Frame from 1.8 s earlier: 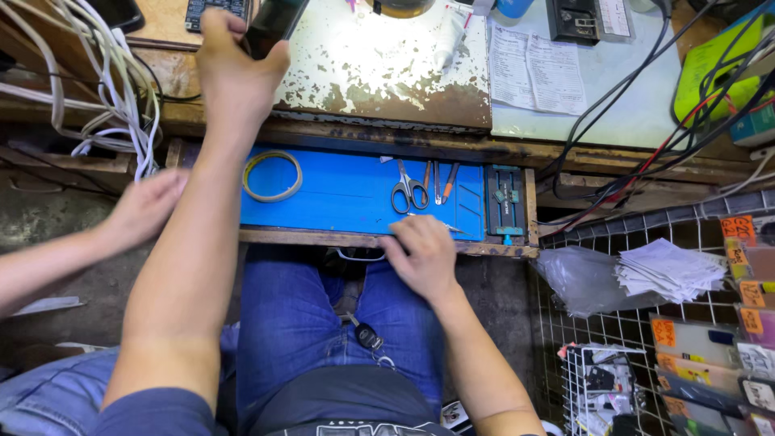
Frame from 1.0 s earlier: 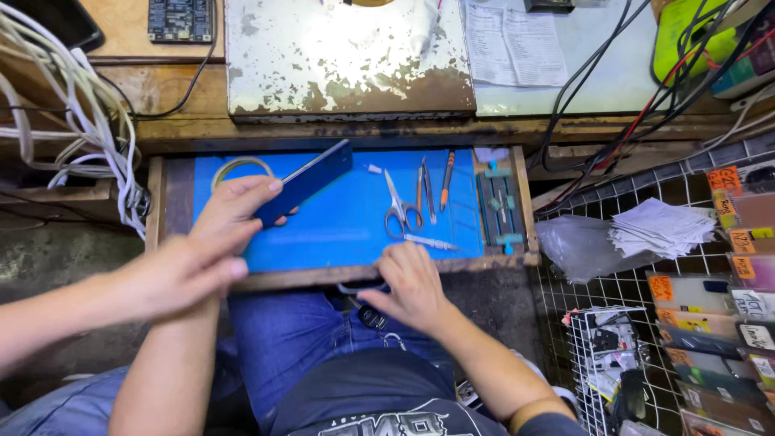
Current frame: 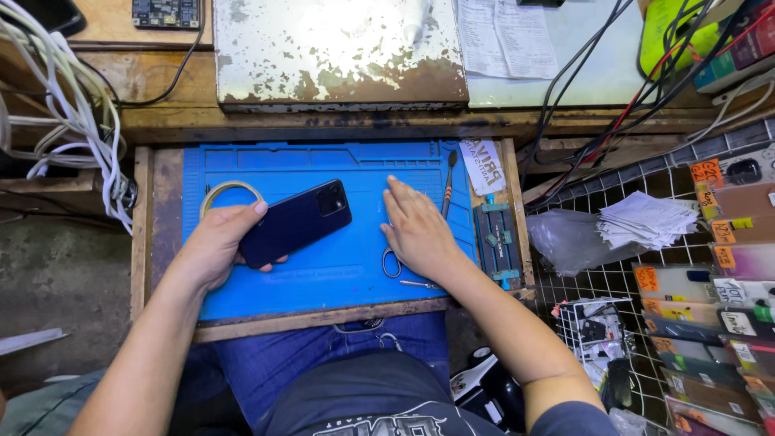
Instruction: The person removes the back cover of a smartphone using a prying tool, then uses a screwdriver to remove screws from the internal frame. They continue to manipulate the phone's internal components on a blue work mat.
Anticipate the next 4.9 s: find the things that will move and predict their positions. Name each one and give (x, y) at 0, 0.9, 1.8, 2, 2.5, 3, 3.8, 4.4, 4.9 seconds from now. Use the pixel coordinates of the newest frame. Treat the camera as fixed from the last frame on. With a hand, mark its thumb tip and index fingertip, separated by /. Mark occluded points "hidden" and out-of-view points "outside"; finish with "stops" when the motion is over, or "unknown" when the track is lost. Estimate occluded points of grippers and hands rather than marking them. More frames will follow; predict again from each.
dark blue smartphone: (294, 224) (332, 225) (338, 223) (346, 221) (336, 213) (299, 185) (300, 182) (293, 178) (271, 169)
SIM ejector pin with white grip: (362, 145) (362, 145) (362, 145) (362, 145) (362, 145) (407, 181) (336, 197) (323, 200) (371, 168)
black-handled scissors: (394, 252) (427, 238) (411, 228) stops
left hand: (260, 205)/(278, 229) (320, 218)/(306, 190) (321, 255)/(313, 190) (326, 254)/(326, 196) (351, 238)/(330, 159) (272, 160)/(285, 140) (296, 165)/(274, 155) (321, 171)/(269, 158) (298, 154)/(244, 146)
right hand: (384, 227)/(388, 191) (422, 211)/(418, 191) (394, 208)/(395, 184) (375, 234)/(372, 190) (363, 207)/(353, 200) (413, 191)/(414, 173) (352, 204)/(351, 197) (344, 210)/(345, 202) (385, 175)/(389, 169)

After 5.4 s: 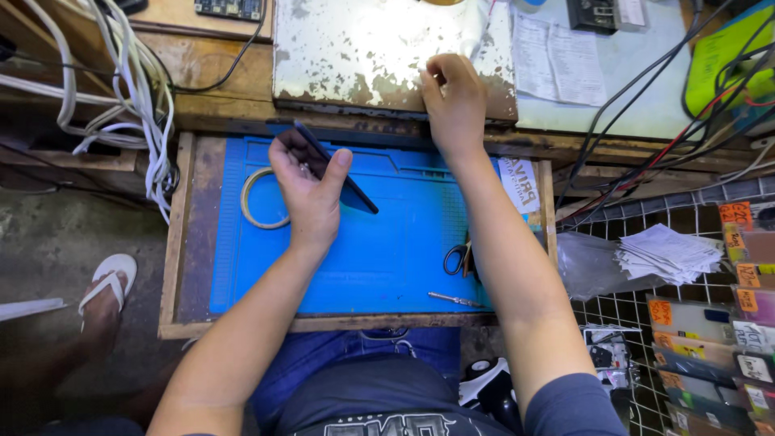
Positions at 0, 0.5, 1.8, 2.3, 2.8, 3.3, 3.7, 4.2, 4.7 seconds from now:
dark blue smartphone: (329, 166) (325, 163) (332, 158) (333, 165) (341, 173) (348, 178) (348, 180) (351, 181) (353, 186)
SIM ejector pin with white grip: (436, 150) (433, 113) stops
small SIM card tray: hidden hidden (381, 208) (405, 199) hidden hidden hidden hidden hidden
left hand: (345, 155)/(301, 134) (357, 153)/(308, 135) (373, 154)/(302, 126) (358, 147)/(324, 138) (372, 162)/(333, 144) (382, 166)/(339, 145) (383, 169)/(341, 145) (390, 174)/(326, 133) (389, 178)/(331, 140)
right hand: (422, 80)/(429, 78) (378, 204)/(375, 194) (388, 206)/(388, 208) (414, 190)/(418, 196) (379, 226)/(369, 206) (378, 222)/(368, 207) (377, 225)/(368, 211) (377, 222)/(371, 220) (375, 228)/(365, 212)

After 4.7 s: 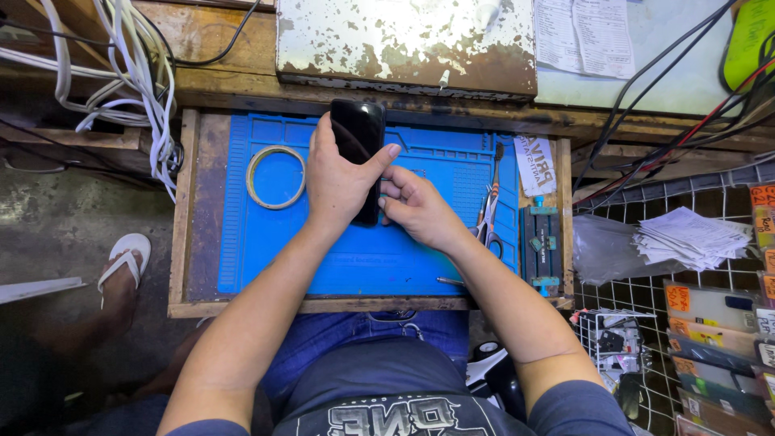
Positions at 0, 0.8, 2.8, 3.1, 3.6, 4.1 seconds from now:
dark blue smartphone: (358, 160) (362, 163) (368, 164) (380, 157) stops
left hand: (396, 151)/(336, 111) (385, 143)/(346, 114) (390, 127)/(345, 95) (395, 137)/(356, 107) (399, 137)/(358, 103) (394, 137)/(364, 111)
right hand: (382, 203)/(371, 188) (383, 193)/(375, 181) outside outside outside (421, 65)/(421, 50)

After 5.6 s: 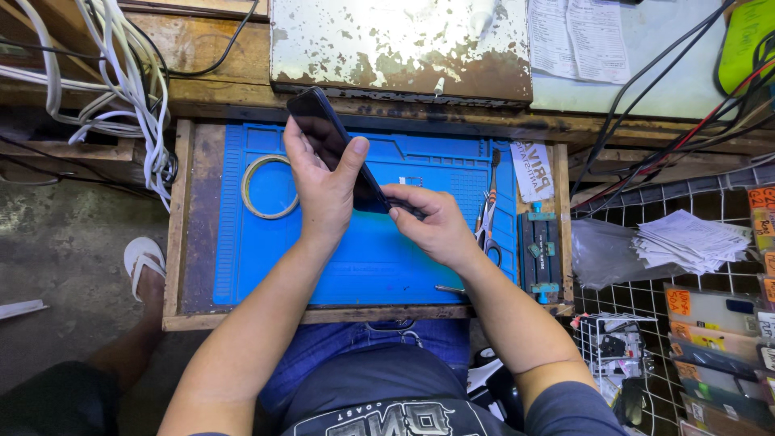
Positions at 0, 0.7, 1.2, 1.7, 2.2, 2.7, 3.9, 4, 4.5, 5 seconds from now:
dark blue smartphone: (339, 150) (345, 153) (353, 154) (363, 166) (383, 176) (390, 171) (416, 209) (417, 211) (422, 214) (390, 178)
left hand: (365, 141)/(312, 104) (382, 151)/(307, 104) (394, 157)/(308, 106) (389, 156)/(327, 108) (407, 174)/(360, 121) (416, 193)/(363, 123) (415, 230)/(411, 171) (415, 232)/(414, 173) (422, 241)/(421, 176) (396, 170)/(372, 129)
right hand: (390, 215)/(381, 192) (386, 201)/(375, 179) (390, 201)/(379, 191) (389, 205)/(380, 154) (414, 164)/(415, 114) (430, 159)/(412, 141) (442, 205)/(415, 173) (445, 207)/(419, 177) (450, 207)/(430, 179) (406, 219)/(398, 179)

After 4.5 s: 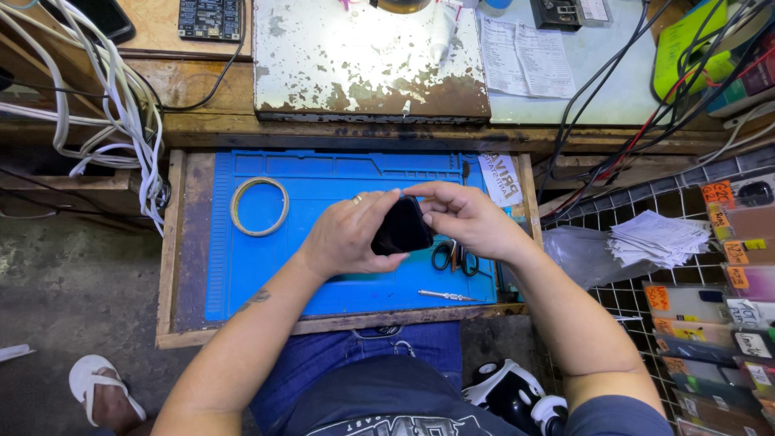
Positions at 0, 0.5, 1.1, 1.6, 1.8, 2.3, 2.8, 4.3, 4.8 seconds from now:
dark blue smartphone: (401, 225) (369, 196) (358, 192) (358, 196) (358, 197) (352, 194) (361, 194) (381, 206) (384, 208)
left hand: (403, 251)/(395, 190) (373, 187)/(349, 152) (354, 177)/(328, 153) (362, 184)/(319, 147) (362, 184)/(319, 147) (340, 175)/(314, 155) (350, 178)/(317, 148) (391, 231)/(387, 187) (392, 232)/(394, 189)
right hand: (426, 218)/(406, 194) (386, 232)/(377, 196) (398, 242)/(380, 213) (396, 243)/(379, 220) (396, 242)/(383, 217) (388, 249)/(387, 216) (401, 246)/(388, 218) (410, 220)/(394, 187) (416, 223)/(400, 195)

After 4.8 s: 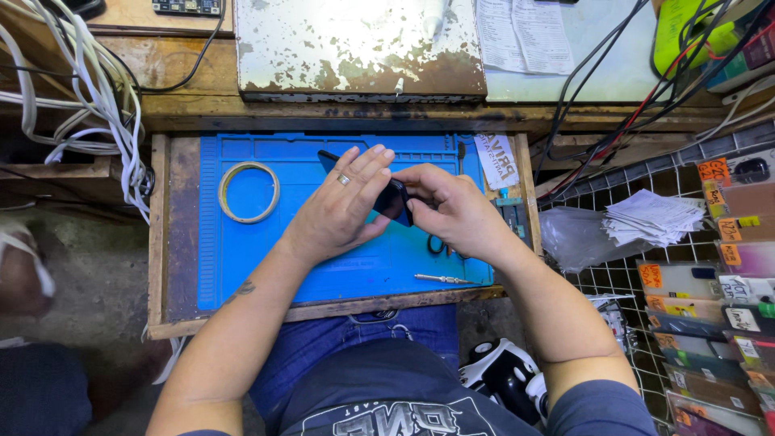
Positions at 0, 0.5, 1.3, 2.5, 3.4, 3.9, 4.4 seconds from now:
dark blue smartphone: (378, 191) (379, 190) (337, 156) (332, 152) (336, 159) (342, 165) (340, 165)
left hand: (387, 215)/(388, 171) (387, 214)/(389, 169) (353, 165)/(306, 127) (370, 172)/(282, 116) (337, 153)/(300, 110) (342, 159)/(313, 113) (344, 159)/(315, 114)
right hand: (411, 206)/(394, 177) (413, 200)/(398, 171) (388, 203)/(385, 184) (379, 207)/(367, 173) (359, 163)/(353, 95) (362, 134)/(345, 102) (359, 142)/(342, 103)

